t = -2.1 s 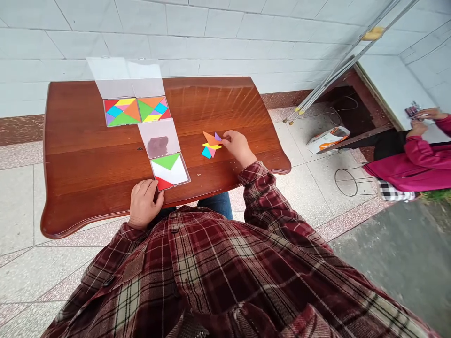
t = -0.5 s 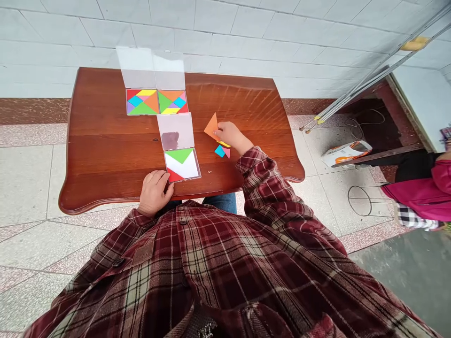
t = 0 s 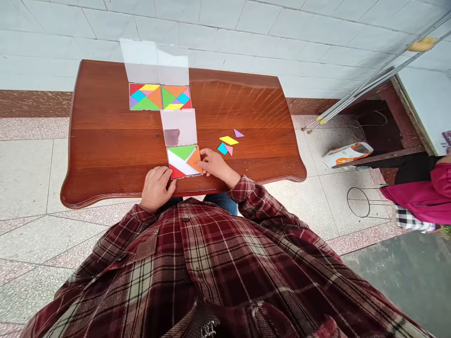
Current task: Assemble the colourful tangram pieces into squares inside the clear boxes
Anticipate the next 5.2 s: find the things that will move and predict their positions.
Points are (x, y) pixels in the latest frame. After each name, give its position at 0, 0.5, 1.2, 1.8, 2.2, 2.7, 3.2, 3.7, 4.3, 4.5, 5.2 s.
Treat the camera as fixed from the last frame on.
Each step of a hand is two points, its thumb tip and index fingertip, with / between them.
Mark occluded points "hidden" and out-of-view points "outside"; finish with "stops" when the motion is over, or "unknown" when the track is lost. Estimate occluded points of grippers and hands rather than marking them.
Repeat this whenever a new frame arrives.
yellow parallelogram: (228, 140) (228, 140) (228, 140) (228, 140) (228, 140) (228, 138) (228, 138) (225, 136) (176, 159) (175, 158) (172, 160)
right hand: (196, 165)/(197, 157) (199, 167)/(197, 157) (196, 168)/(197, 156) (201, 161)/(201, 151) (236, 143)/(237, 137) (230, 145)/(230, 140) (231, 144)/(233, 142) (227, 138)/(228, 139) (177, 160)/(176, 155) (175, 158)/(174, 154) (177, 158)/(173, 159)

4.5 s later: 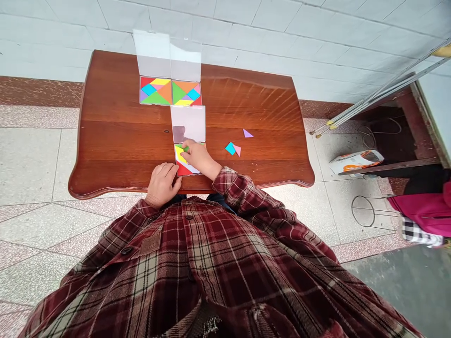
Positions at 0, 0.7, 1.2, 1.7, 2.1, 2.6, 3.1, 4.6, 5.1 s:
blue square: (230, 148) (230, 148) (228, 150) (230, 147) (230, 147) (230, 146) (197, 164) (192, 166) (192, 166)
small pink triangle: (238, 150) (238, 150) (238, 150) (238, 150) (238, 150) (238, 150) (238, 150) (241, 152) (214, 160)
right hand: (181, 155)/(180, 151) (183, 154)/(179, 155) (228, 144)/(224, 143) (235, 151)/(235, 147) (237, 154)/(237, 150) (229, 153)/(230, 144) (197, 167)/(199, 158) (240, 155)/(242, 152) (210, 157)/(213, 161)

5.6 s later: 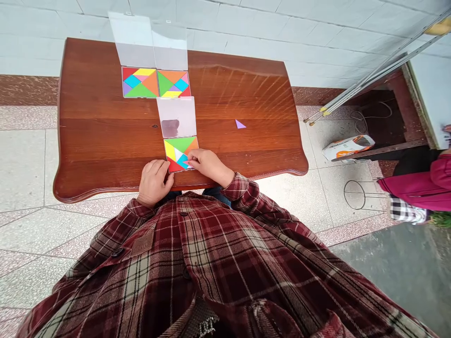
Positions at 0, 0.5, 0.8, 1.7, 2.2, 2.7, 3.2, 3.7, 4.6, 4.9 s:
small purple triangle: (240, 125) (240, 125) (240, 125) (240, 125) (237, 123) (236, 124) (234, 124) (182, 146) (177, 154) (177, 154)
right hand: (188, 162)/(189, 165) (200, 157)/(198, 159) (196, 161)/(198, 163) (197, 161)/(192, 166) (234, 128)/(232, 126) (233, 127)/(239, 125) (226, 127)/(230, 127) (182, 151)/(179, 149) (172, 151)/(176, 148) (175, 147)/(174, 145)

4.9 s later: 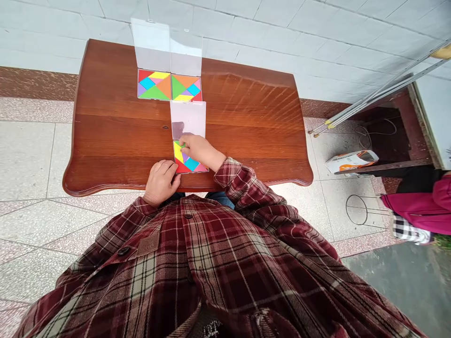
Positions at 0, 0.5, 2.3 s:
left hand: (178, 176)/(179, 168) (178, 176)/(178, 167) (166, 132)/(168, 127)
right hand: (184, 148)/(182, 146) (188, 149)/(183, 148) (209, 173)/(200, 170)

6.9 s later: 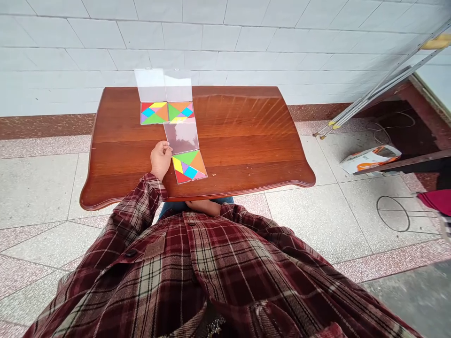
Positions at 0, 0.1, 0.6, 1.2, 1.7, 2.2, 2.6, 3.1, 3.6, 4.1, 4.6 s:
clear hinged tangram box: (185, 152) (185, 152) (199, 156) (215, 102) (205, 100) stops
clear hinged tangram box: (154, 100) (154, 100) (154, 100) (154, 100) (154, 100) (151, 103) (148, 124) (184, 154) stops
blue square: (148, 113) (148, 113) (148, 113) (148, 113) (148, 113) (148, 113) (148, 113) (148, 113) (148, 113) (148, 113) (182, 169)
left hand: (168, 151)/(169, 146) (168, 150)/(169, 145) (183, 152)/(184, 148) (135, 130)/(136, 127) (137, 127)/(139, 128) (138, 129)/(141, 130) (134, 152)/(136, 153) (170, 183)/(172, 181) (170, 153)/(171, 147) (169, 155)/(169, 150) (169, 155)/(170, 152)
right hand: (197, 190)/(199, 204) (196, 201)/(201, 210) (210, 152)/(209, 148) (229, 100)/(227, 99) (216, 96)/(215, 97) (222, 99)/(222, 95) (209, 139)/(207, 136) (199, 170)/(196, 163) (201, 187)/(197, 178) (210, 176)/(207, 174) (185, 171)/(184, 167)

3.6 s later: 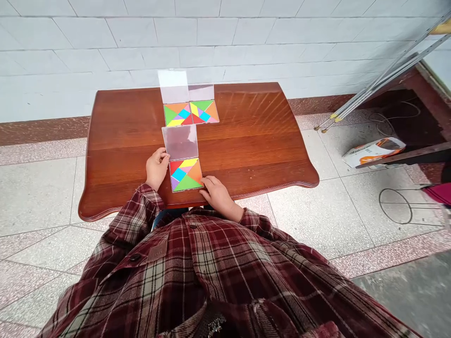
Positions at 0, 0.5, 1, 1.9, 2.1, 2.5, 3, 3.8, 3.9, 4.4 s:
blue square: (179, 175) (179, 175) (180, 173) (203, 158) (216, 159) stops
right hand: (202, 191)/(198, 182) (211, 180)/(207, 177) (185, 176)/(184, 171) (204, 160)/(203, 160) (220, 160)/(219, 157) (189, 168)/(191, 157) (186, 166)/(190, 161) (187, 167)/(188, 158) (190, 162)/(189, 158) (188, 162)/(189, 160)

